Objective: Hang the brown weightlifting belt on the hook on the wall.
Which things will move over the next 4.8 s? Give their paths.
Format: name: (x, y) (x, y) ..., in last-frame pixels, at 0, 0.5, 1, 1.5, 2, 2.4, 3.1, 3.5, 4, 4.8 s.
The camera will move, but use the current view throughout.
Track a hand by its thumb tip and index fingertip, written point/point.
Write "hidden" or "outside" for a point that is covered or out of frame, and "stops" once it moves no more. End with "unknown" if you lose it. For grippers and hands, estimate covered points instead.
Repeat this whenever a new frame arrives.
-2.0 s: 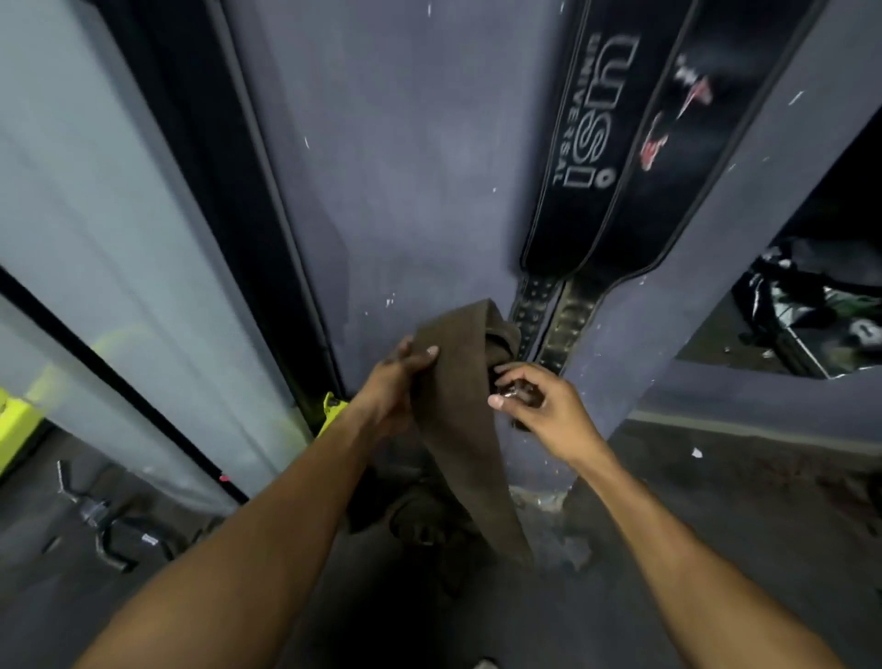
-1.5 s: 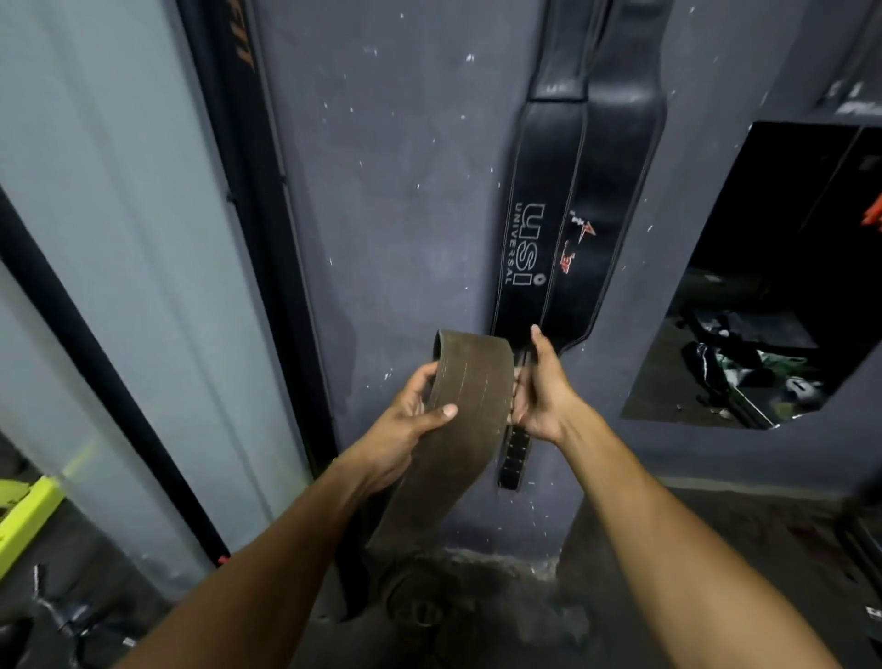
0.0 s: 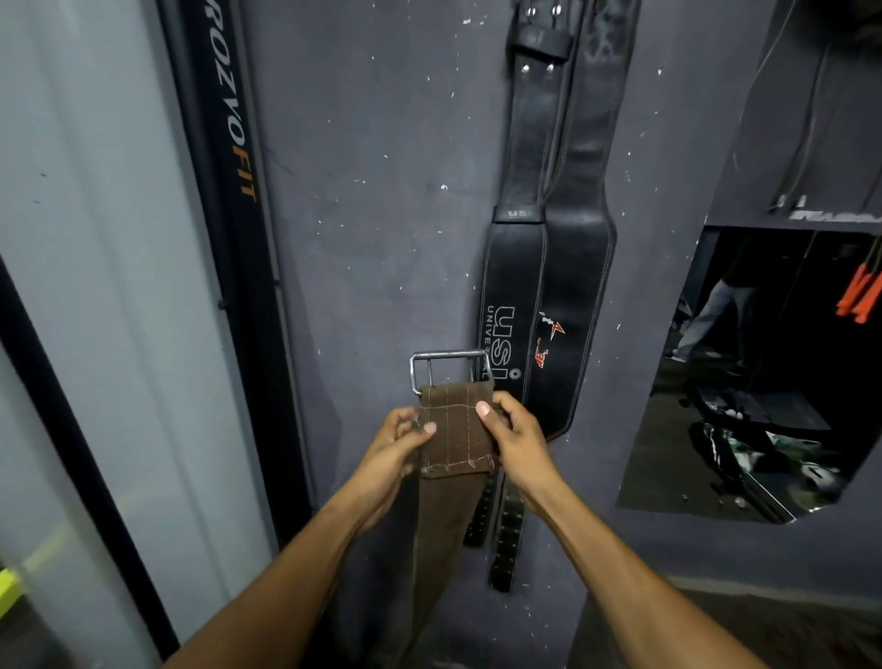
brown suede weightlifting belt: (448, 517) (450, 525) (481, 498) (474, 505) (485, 486) (488, 426) (487, 425) (502, 420) (499, 464) (490, 467)
left hand: (435, 429)/(431, 416) (454, 362)/(451, 353) (451, 324)/(439, 291) (458, 354)/(452, 328) (463, 332)/(458, 306) (476, 500)/(478, 488) (493, 366)/(493, 357) (498, 402)/(494, 381) (495, 240)/(495, 240) (496, 246)/(498, 238)
right hand: (479, 404)/(470, 403) (449, 407)/(486, 350) (494, 344)/(502, 329) (486, 357)/(475, 335) (509, 308)/(506, 292) (531, 172)/(531, 170) (523, 175)/(522, 175) (545, 169)/(539, 172) (523, 244)/(526, 228) (520, 274)/(522, 263)

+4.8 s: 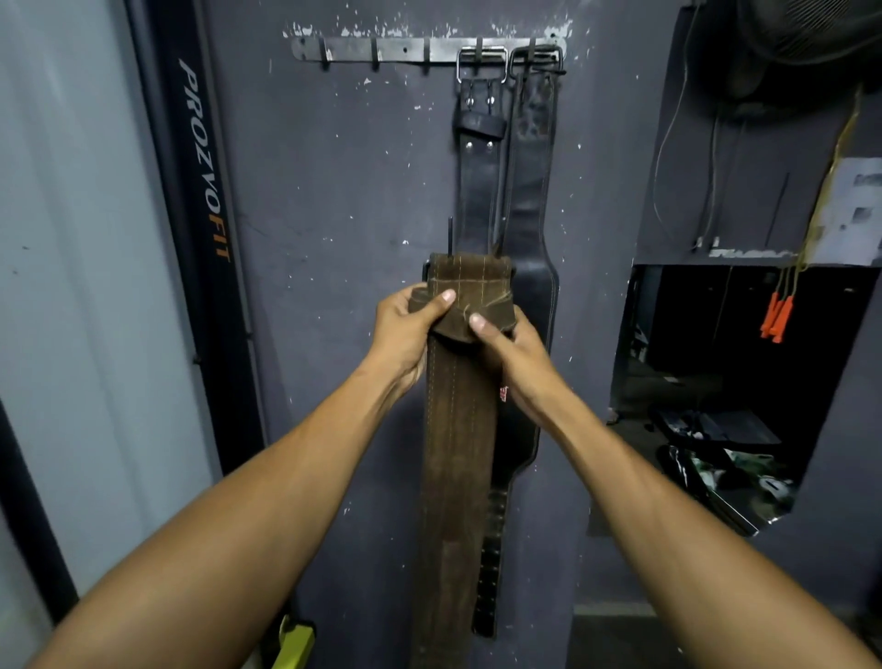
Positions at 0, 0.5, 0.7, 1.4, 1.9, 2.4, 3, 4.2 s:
brown suede weightlifting belt: (456, 497) (483, 450) (485, 417) (445, 265) (437, 261) (443, 274) (440, 312) (432, 369)
left hand: (449, 297)/(451, 290) (466, 257)/(472, 263) (458, 199)/(463, 223) (419, 60)/(419, 93) (413, 68)/(410, 88) (400, 117)/(411, 131) (411, 224)/(417, 233) (421, 443)/(429, 438)
right hand: (471, 320)/(473, 310) (504, 249)/(508, 250) (506, 205)/(502, 216) (458, 58)/(454, 105) (442, 60)/(455, 86) (430, 102)/(427, 119) (440, 205)/(433, 210) (439, 439)/(434, 431)

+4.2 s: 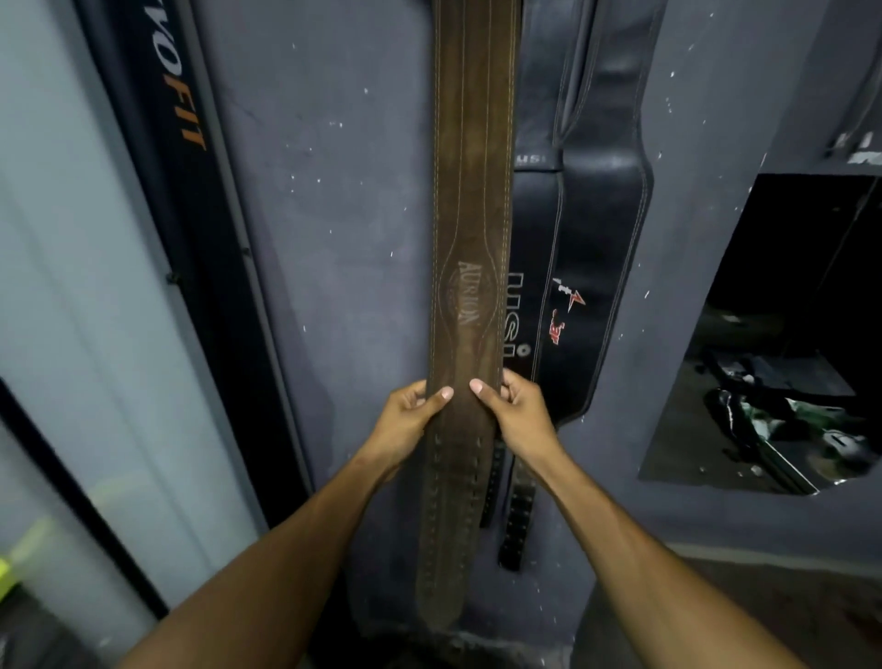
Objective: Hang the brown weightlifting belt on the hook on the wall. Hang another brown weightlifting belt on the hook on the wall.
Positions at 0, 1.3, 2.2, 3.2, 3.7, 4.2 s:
olive-brown worn weightlifting belt: hidden (397, 642) outside (419, 600) (437, 585) (418, 575)
left hand: (450, 389)/(460, 383) outside outside (397, 578)/(407, 580) (418, 554)/(427, 541) (371, 467)/(412, 484)
right hand: (473, 386)/(466, 376) (440, 649)/(450, 652) outside (422, 598)/(421, 600) (446, 516)/(437, 536) (427, 513)/(420, 516)

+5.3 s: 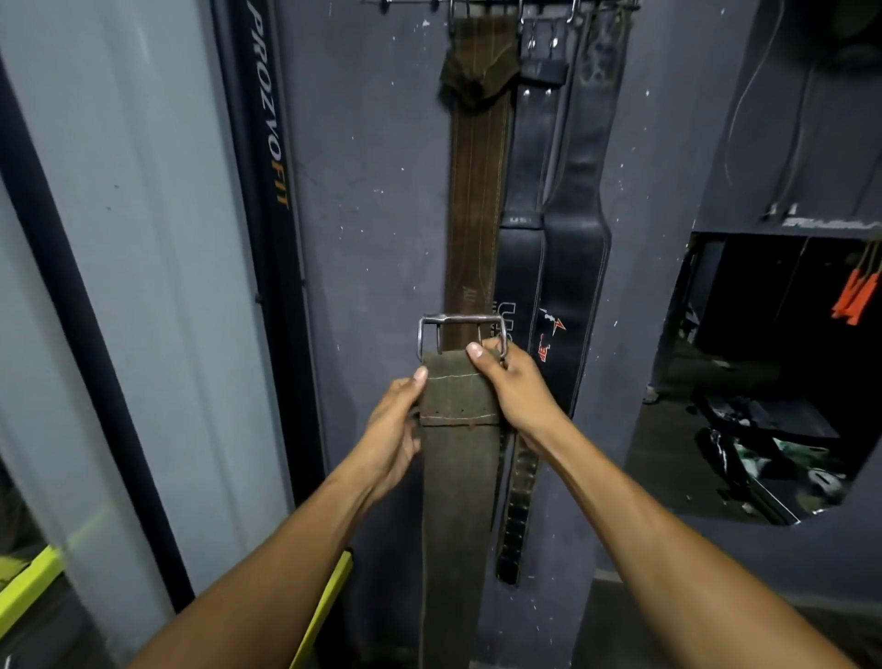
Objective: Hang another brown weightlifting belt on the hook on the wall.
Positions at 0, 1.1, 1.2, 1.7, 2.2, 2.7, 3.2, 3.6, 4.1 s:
olive-brown worn weightlifting belt: (458, 510) (440, 430) (442, 426) (438, 412) (450, 355) (452, 358) (471, 344) (463, 350) (466, 366)
left hand: (429, 374)/(436, 379) (413, 268)/(402, 284) (423, 266)/(437, 286) (426, 246)/(443, 239) (442, 409)/(448, 408) (454, 240)/(462, 240) (451, 446)/(454, 436) (465, 205)/(472, 195) (459, 181)/(461, 177)
right hand: (469, 348)/(467, 366) (472, 284)/(462, 270) (473, 273)/(463, 259) (456, 242)/(454, 230) (496, 140)/(487, 143) (477, 176)/(472, 175) (500, 144)/(493, 146) (486, 171)/(481, 170) (467, 398)/(468, 380)

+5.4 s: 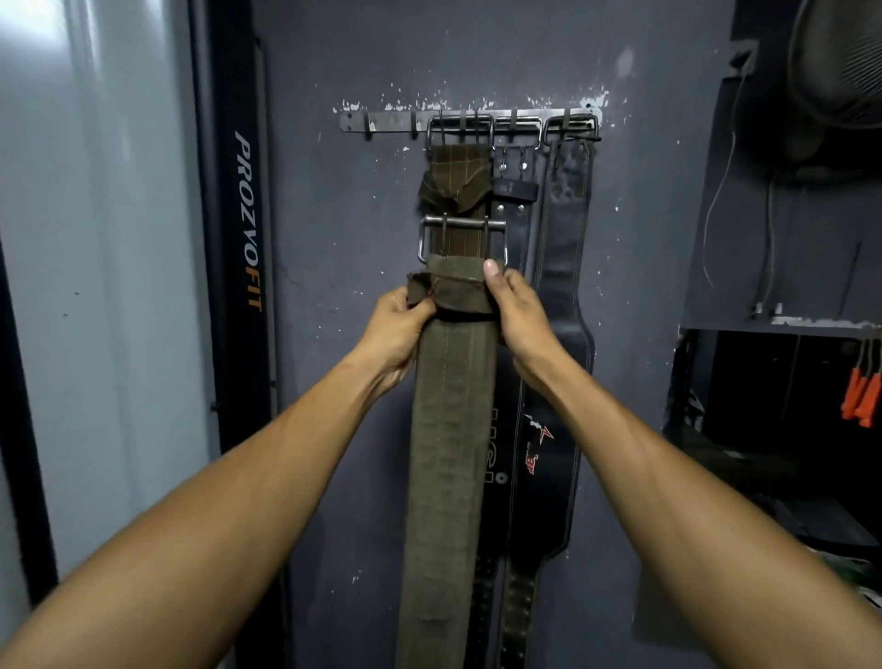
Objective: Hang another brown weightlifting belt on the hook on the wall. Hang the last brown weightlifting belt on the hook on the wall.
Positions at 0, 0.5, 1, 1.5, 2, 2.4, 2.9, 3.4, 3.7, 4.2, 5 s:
olive-brown worn weightlifting belt: (446, 469) (454, 402) (436, 325) (423, 295) (432, 304) (435, 318) (429, 358) (421, 381) (413, 395) (405, 440) (421, 547)
left hand: (449, 298)/(454, 297) (405, 226)/(432, 241) (393, 140)/(399, 175) (394, 122)/(391, 139) (385, 155)/(405, 171) (389, 205)/(400, 217) (394, 278)/(404, 289) (400, 403)/(408, 394) (395, 470)/(401, 456) (386, 555)/(389, 551) outside
right hand: (482, 262)/(474, 279) (455, 209)/(449, 230) (421, 142)/(443, 130) (411, 125)/(430, 123) (410, 161)/(420, 180) (409, 203)/(410, 214) (417, 274)/(410, 281) (412, 392)/(414, 379) (412, 463)/(410, 444) (407, 548)/(407, 530) outside

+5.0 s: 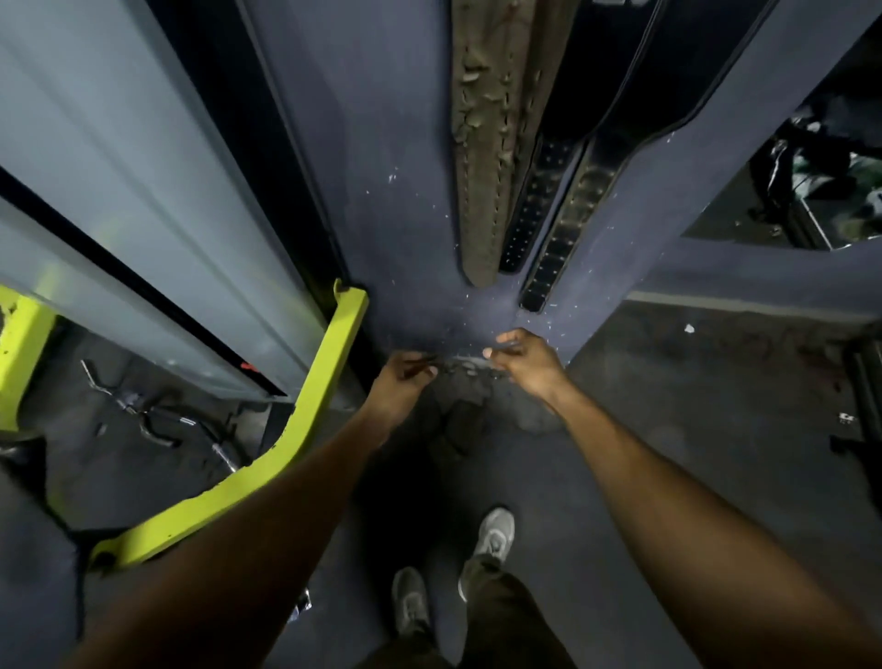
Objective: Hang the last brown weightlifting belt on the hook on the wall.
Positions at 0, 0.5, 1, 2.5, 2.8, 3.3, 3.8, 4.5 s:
olive-brown curled weightlifting belt: (462, 425) (462, 425) (462, 425) (526, 323) (542, 327) (583, 250) (645, 200) (722, 111)
left hand: (432, 375)/(424, 365) (454, 388)/(447, 384) (456, 409)/(453, 409) (508, 325)/(512, 319) (515, 349)/(517, 323) (512, 259)/(512, 251) (512, 256)/(515, 208) (589, 217)/(613, 114)
right hand: (482, 353)/(495, 345) (495, 384)/(500, 387) (479, 413)/(480, 412) (533, 332)/(521, 327) (570, 290)/(558, 298) (632, 176)/(605, 174) (811, 82)/(811, 83) outside

